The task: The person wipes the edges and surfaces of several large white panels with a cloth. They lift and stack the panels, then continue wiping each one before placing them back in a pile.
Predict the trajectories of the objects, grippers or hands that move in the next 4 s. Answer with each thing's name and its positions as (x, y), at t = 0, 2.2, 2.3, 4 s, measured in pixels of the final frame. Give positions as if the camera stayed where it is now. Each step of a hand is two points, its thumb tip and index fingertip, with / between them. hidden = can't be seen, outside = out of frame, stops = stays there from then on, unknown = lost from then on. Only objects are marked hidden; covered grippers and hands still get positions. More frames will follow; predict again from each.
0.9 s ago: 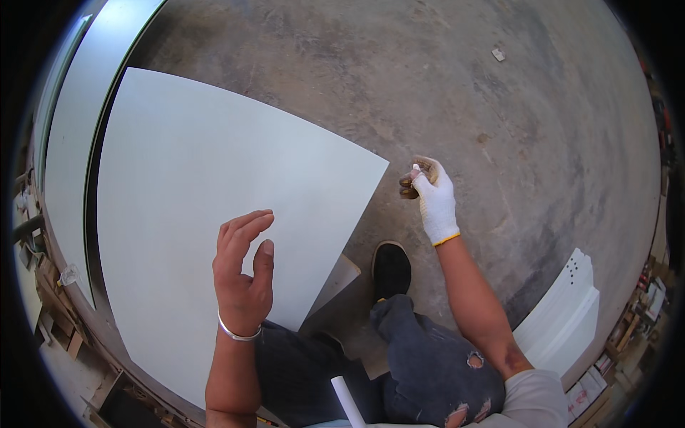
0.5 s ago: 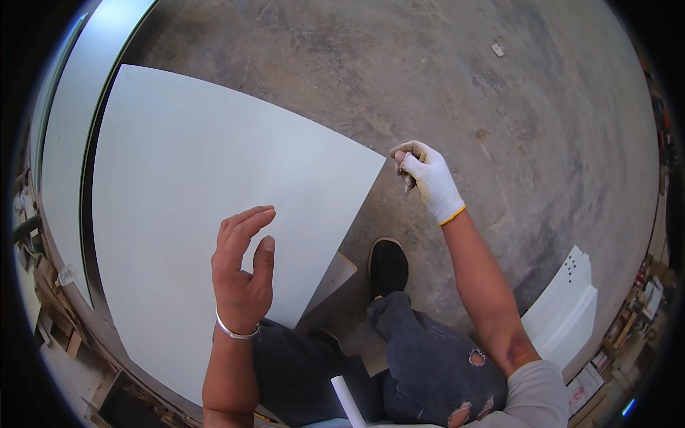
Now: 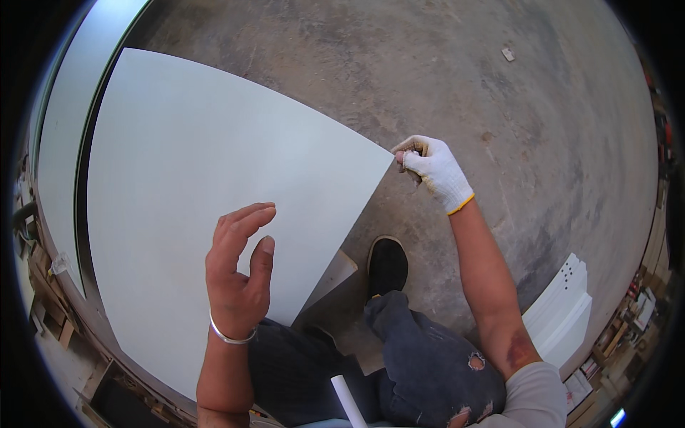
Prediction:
left hand: (266, 241)/(272, 213) (261, 238)/(269, 211) (264, 236)/(274, 208) (251, 277)/(237, 252)
right hand: (399, 155)/(395, 155) (392, 154)/(391, 160) (393, 150)/(391, 159) (410, 124)/(412, 132)

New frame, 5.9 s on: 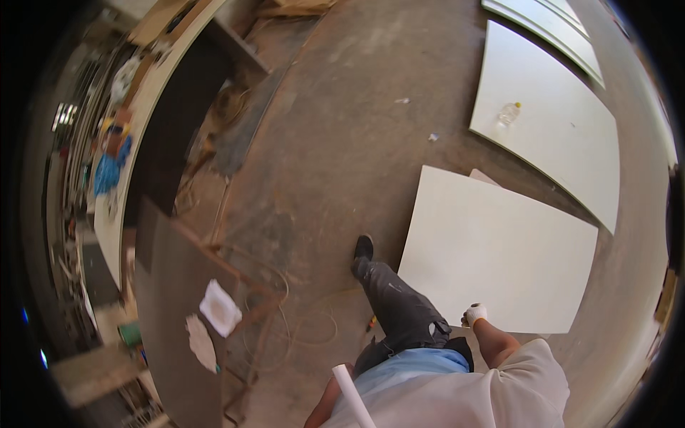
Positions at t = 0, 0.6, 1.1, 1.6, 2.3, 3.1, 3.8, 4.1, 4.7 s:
small white crayon stick: (475, 312) (457, 260) (466, 198) (500, 194) (498, 194) (499, 195) (499, 194) (499, 195) (503, 200)
left hand: (352, 364)/(350, 361) (378, 197)/(375, 199) (459, 156)/(456, 155) (493, 194)/(493, 191) (492, 195)/(495, 192) unknown
right hand: (464, 305)/(464, 302) (459, 258)/(456, 257) (466, 197)/(465, 199) (499, 197)/(502, 195) (498, 197)/(500, 193) (499, 199)/(501, 195) (500, 196)/(500, 194) (500, 197)/(501, 195) (504, 199)/(503, 200)

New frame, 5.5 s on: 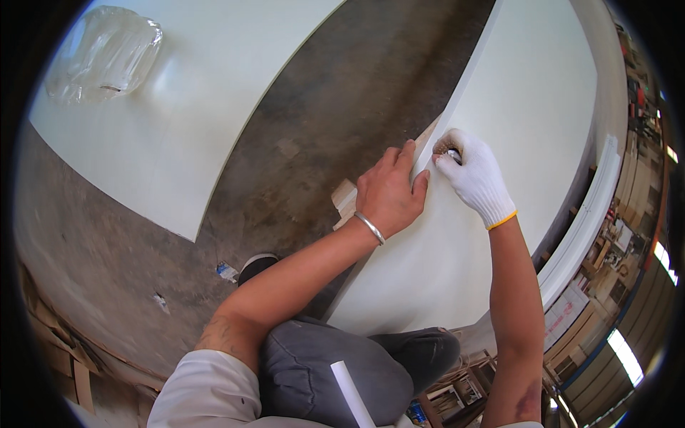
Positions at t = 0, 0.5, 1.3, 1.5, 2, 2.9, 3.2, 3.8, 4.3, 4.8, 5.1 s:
small white crayon stick: (452, 154) (450, 153) (454, 153) (451, 154) (451, 160) (449, 154) (436, 159) (460, 241) (448, 153) (440, 150) (439, 157)
left hand: (422, 176)/(409, 143) (424, 177)/(409, 145) (423, 176)/(408, 143) (423, 176)/(409, 144) (417, 183)/(407, 143) (415, 182)/(405, 143) (409, 180)/(402, 143) (414, 147)/(398, 133) (403, 174)/(408, 137) (411, 180)/(415, 143) (413, 180)/(416, 143)
right hand: (440, 156)/(443, 153) (441, 157)/(444, 154) (440, 158)/(443, 157) (440, 157)/(443, 156) (433, 159)/(437, 158) (436, 155)/(438, 154) (427, 158)/(430, 157) (440, 232)/(440, 231) (435, 150)/(438, 153) (432, 151)/(432, 149) (431, 158)/(428, 157)

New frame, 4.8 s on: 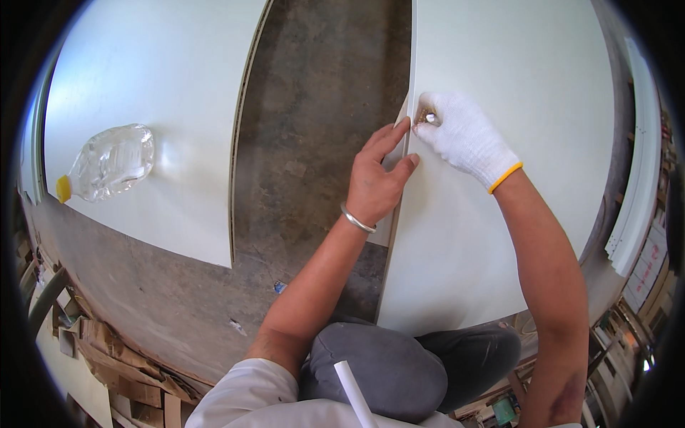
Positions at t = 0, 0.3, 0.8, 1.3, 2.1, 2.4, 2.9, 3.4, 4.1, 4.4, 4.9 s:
folded white cloth: hidden hidden hidden hidden outside outside outside (539, 366) (405, 276) (399, 59) (424, 23)
small white crayon stick: (430, 118) (428, 126) (423, 127) (508, 316) outside outside outside outside hidden hidden hidden
left hand: (414, 160)/(406, 121) (415, 159)/(407, 120) (412, 157)/(403, 123) (378, 144)/(370, 103) (388, 93)/(389, 67) (380, 85)/(377, 60) (358, 77)/(352, 57) (370, 26)/(364, 5) outside/(450, 414) outside outside
right hand: (424, 122)/(426, 119) (423, 129)/(424, 129) (418, 128)/(422, 128) (493, 309)/(488, 300) outside outside outside (532, 372)/(537, 361) (414, 283)/(400, 262) (405, 88)/(396, 52) (425, 52)/(426, 16)

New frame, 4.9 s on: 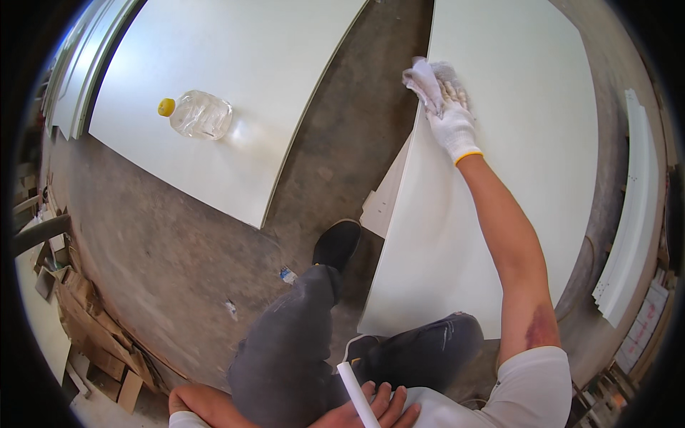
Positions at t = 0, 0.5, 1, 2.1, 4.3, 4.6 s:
large white panel: (505, 158) (505, 158) (505, 158) (505, 158) (505, 158) (479, 168)
folded white cloth: (431, 83) (442, 59) (425, 199) (499, 261) hidden hidden
left hand: outside/(414, 403) (390, 422)/(423, 396) (393, 427)/(420, 400) outside/(408, 413) (353, 237)/(336, 229) (372, 273)/(373, 265)
right hand: (429, 103)/(433, 78) (442, 76)/(443, 55) (436, 211)/(427, 194) (480, 282)/(495, 263) (489, 331)/(496, 327) (484, 319)/(479, 315)

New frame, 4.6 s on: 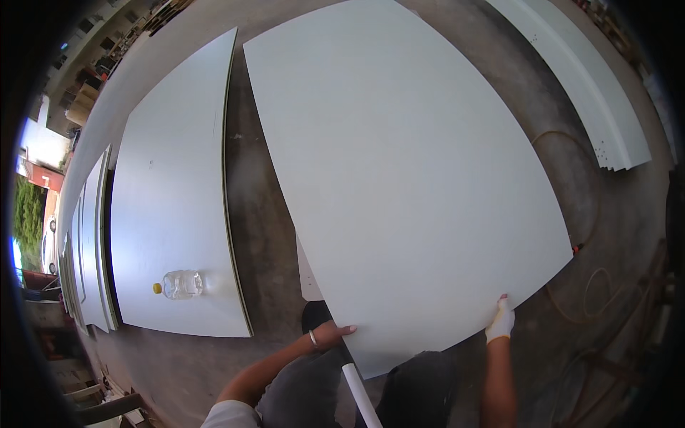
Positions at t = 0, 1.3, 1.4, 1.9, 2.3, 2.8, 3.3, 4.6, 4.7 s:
large white panel: (401, 182) (355, 115) (362, 104) (461, 76) (487, 47) (507, 79) (556, 80) (567, 12) (565, 10)
right hand: (505, 293)/(503, 292) (420, 419)/(404, 408) (425, 419)/(410, 408) (493, 394)/(474, 396) (547, 366)/(534, 369) (623, 326)/(614, 334) (666, 250)/(662, 259) unknown

